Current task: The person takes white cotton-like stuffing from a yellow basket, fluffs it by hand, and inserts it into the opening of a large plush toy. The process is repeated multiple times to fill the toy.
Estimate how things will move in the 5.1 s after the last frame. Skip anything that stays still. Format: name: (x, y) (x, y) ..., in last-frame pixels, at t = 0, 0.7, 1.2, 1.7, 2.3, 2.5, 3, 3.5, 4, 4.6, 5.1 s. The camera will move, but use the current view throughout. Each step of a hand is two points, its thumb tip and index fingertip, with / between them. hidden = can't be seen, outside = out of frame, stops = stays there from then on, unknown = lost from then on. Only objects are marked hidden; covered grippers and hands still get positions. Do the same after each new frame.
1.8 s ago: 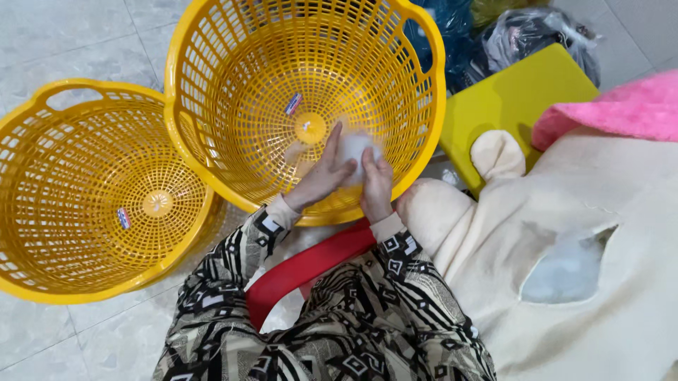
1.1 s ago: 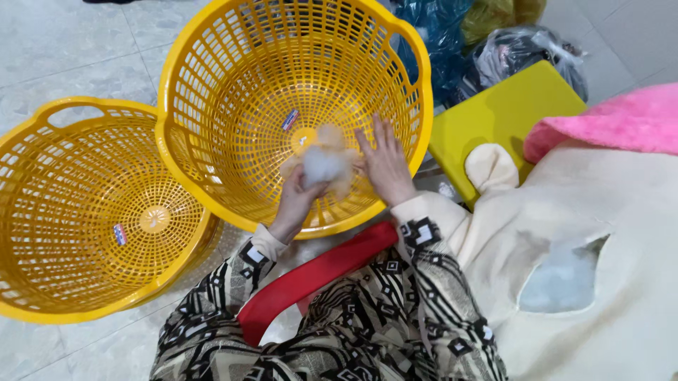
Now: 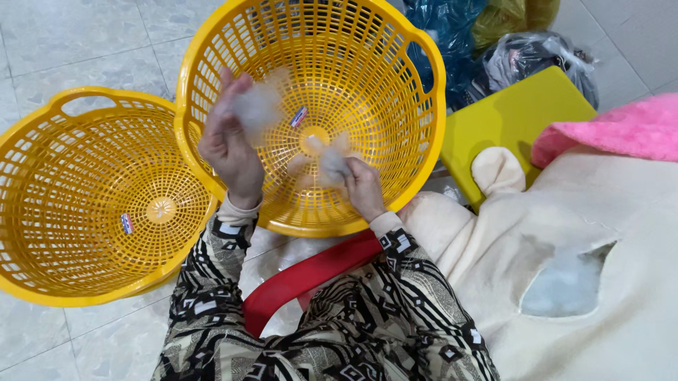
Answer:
white stuffing clump: (333, 165) (340, 158) (341, 188) (329, 152) (334, 144) (334, 144) (334, 144) hidden hidden hidden hidden
white stuffing clump: hidden hidden hidden hidden hidden hidden (594, 307) (599, 310) (590, 299) (585, 286) (577, 228)
left hand: (235, 116)/(246, 94) (344, 176)/(336, 162) (331, 190)/(331, 191) (314, 173)/(318, 143) (318, 193)/(319, 156) (323, 185)/(325, 153) (530, 287)/(600, 260) (547, 274)/(574, 282) (550, 277)/(566, 263) (588, 275)/(595, 260) (565, 176)/(589, 176)
right hand: (345, 168)/(343, 161) (357, 168)/(358, 144) (427, 159)/(463, 150) (347, 179)/(363, 146) (354, 175)/(366, 144) (373, 215)/(378, 175) (657, 361)/outside (541, 318)/(659, 318) (532, 292)/(638, 308) (518, 279)/(619, 294) (534, 267)/(619, 284)

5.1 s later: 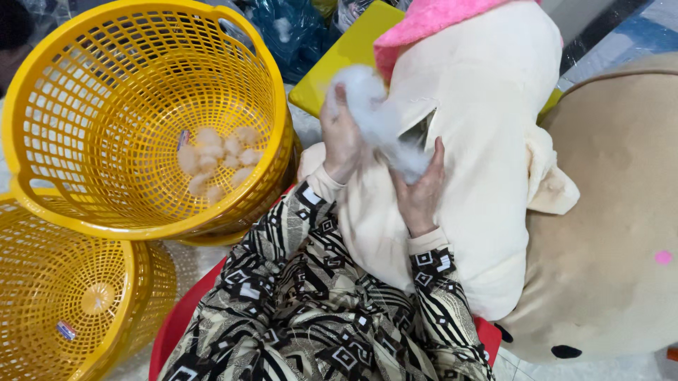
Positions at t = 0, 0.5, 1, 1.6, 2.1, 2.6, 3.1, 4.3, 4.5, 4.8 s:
white stuffing clump: (371, 114) (177, 135) (193, 163) (188, 165) (183, 179) (198, 183) (191, 183) (207, 160) (213, 164) (205, 171)
left hand: (337, 83)/(358, 75) (172, 123)/(176, 122) (221, 167)/(168, 147) (213, 170)/(214, 161) (196, 180)/(172, 161) (217, 185)/(175, 160) (197, 179)/(192, 174) (210, 175)/(193, 151) (229, 178)/(225, 164) (219, 181)/(222, 173)
right hand: (391, 166)/(442, 141) (290, 183)/(286, 123) (208, 148)/(199, 136) (188, 142)/(172, 138) (256, 174)/(246, 141) (200, 177)/(196, 171) (204, 135)/(192, 91) (222, 160)/(216, 155) (227, 163)/(222, 148) (230, 137)/(220, 135)

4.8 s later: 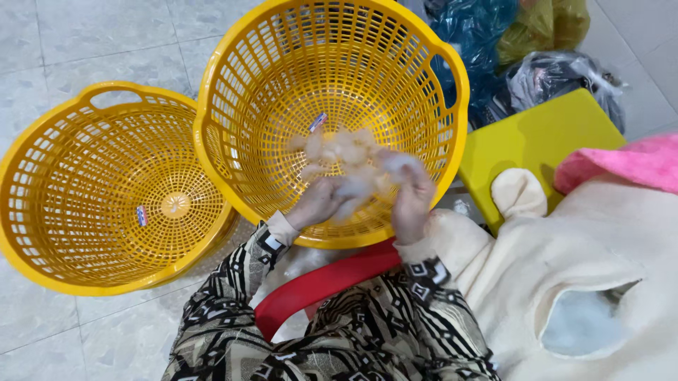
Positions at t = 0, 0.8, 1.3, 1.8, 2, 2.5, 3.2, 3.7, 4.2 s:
white stuffing clump: (356, 189) (339, 167) (357, 179) (359, 183) (362, 191) (334, 179) (317, 155) (349, 205) (412, 115)
left hand: (353, 193)/(359, 185) (337, 161)/(340, 142) (319, 94)/(318, 81) (372, 199)/(356, 158) (360, 195)/(363, 188) (341, 176)/(336, 161) (316, 153)/(328, 145) (315, 175)/(309, 149) (358, 261)/(360, 230)
right hand: (400, 170)/(392, 161) (342, 182)/(341, 162) (354, 181)/(362, 169) (374, 178)/(369, 163) (389, 173)/(380, 159) (366, 171)/(379, 145) (338, 200)/(343, 200) (352, 194)/(349, 185) (412, 159)/(412, 127)

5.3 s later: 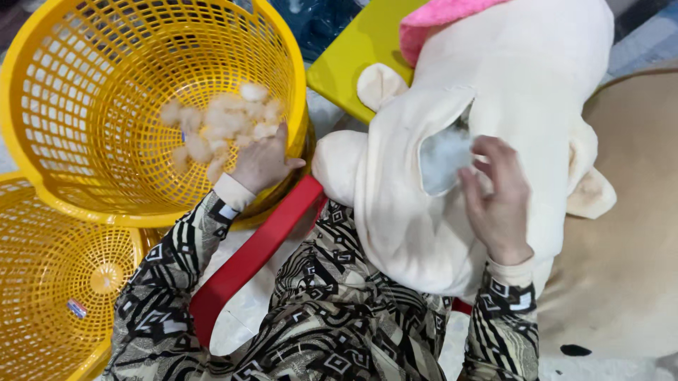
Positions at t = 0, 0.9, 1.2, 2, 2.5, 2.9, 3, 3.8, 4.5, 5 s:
white stuffing clump: (446, 158) (492, 142) (466, 161) (449, 113) (200, 141) (199, 158) (201, 149) (174, 145) (187, 151) (219, 152)
left hand: (303, 165)/(279, 124) (437, 215)/(409, 136) (431, 215)/(402, 142) (384, 198)/(350, 102) (210, 150)/(187, 125) (199, 171)/(189, 146) (194, 180)/(196, 163) (156, 172)/(180, 137) (56, 162)/(37, 162) (204, 173)/(164, 140)
right hand: (463, 168)/(476, 140) (538, 106)/(539, 110) (438, 217)/(457, 139) (469, 117)/(471, 100) (241, 140)/(226, 115) (214, 134)/(207, 132) (230, 92)/(227, 95) (194, 171)/(177, 112) (223, 162)/(214, 130) (215, 158)/(217, 114)

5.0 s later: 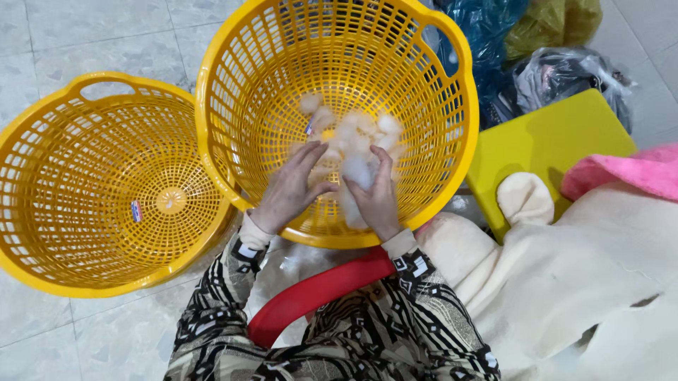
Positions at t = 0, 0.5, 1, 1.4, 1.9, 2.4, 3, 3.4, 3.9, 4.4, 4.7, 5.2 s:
white stuffing clump: (357, 180) (352, 183) (350, 179) (356, 193) (324, 185) (331, 189) (354, 191) (348, 185) (342, 197) (321, 192) (331, 183) (351, 181)
left hand: (334, 190)/(323, 146) (253, 177)/(255, 173) (362, 209)/(333, 147) (349, 204)/(353, 197) (325, 190)/(320, 161) (297, 148)/(316, 131) (322, 184)/(312, 144) (357, 189)/(354, 164) (351, 190)/(351, 182) (324, 178)/(325, 168) (319, 168)/(334, 156) (280, 151)/(277, 141)
right hand: (347, 179)/(374, 145) (351, 183)/(367, 151) (372, 176)/(352, 160) (394, 180)/(374, 156) (354, 177)/(366, 138) (339, 191)/(334, 181) (351, 184)/(349, 178) (355, 179)/(366, 152) (390, 196)/(387, 178) (356, 184)/(361, 164) (335, 194)/(339, 166) (358, 174)/(356, 168)

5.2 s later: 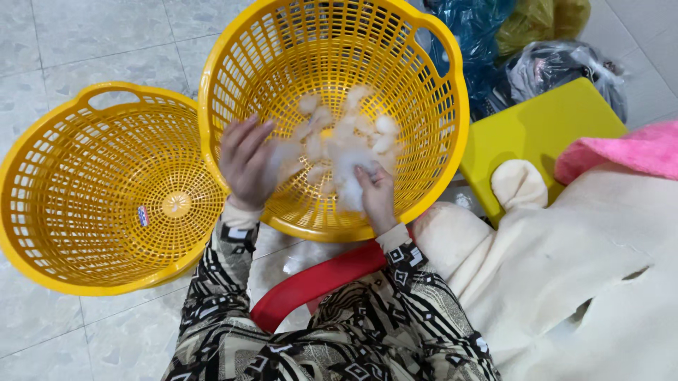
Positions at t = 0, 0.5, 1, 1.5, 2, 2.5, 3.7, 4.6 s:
white stuffing clump: (351, 175) (355, 164) (338, 178) (310, 179) (324, 187) (342, 181) (317, 176) (187, 184)
left hand: (283, 143)/(279, 133) (353, 189)/(345, 157) (331, 175)/(343, 187) (310, 171)/(322, 165) (308, 168)/(322, 172) (264, 138)/(266, 121) (321, 174)/(324, 176) (224, 146)/(223, 136)
right hand: (357, 170)/(355, 164) (347, 176)/(361, 155) (342, 183)/(355, 153) (376, 155)/(402, 118) (331, 192)/(329, 183) (347, 182)/(347, 179) (496, 157)/(504, 153) (340, 187)/(348, 186)

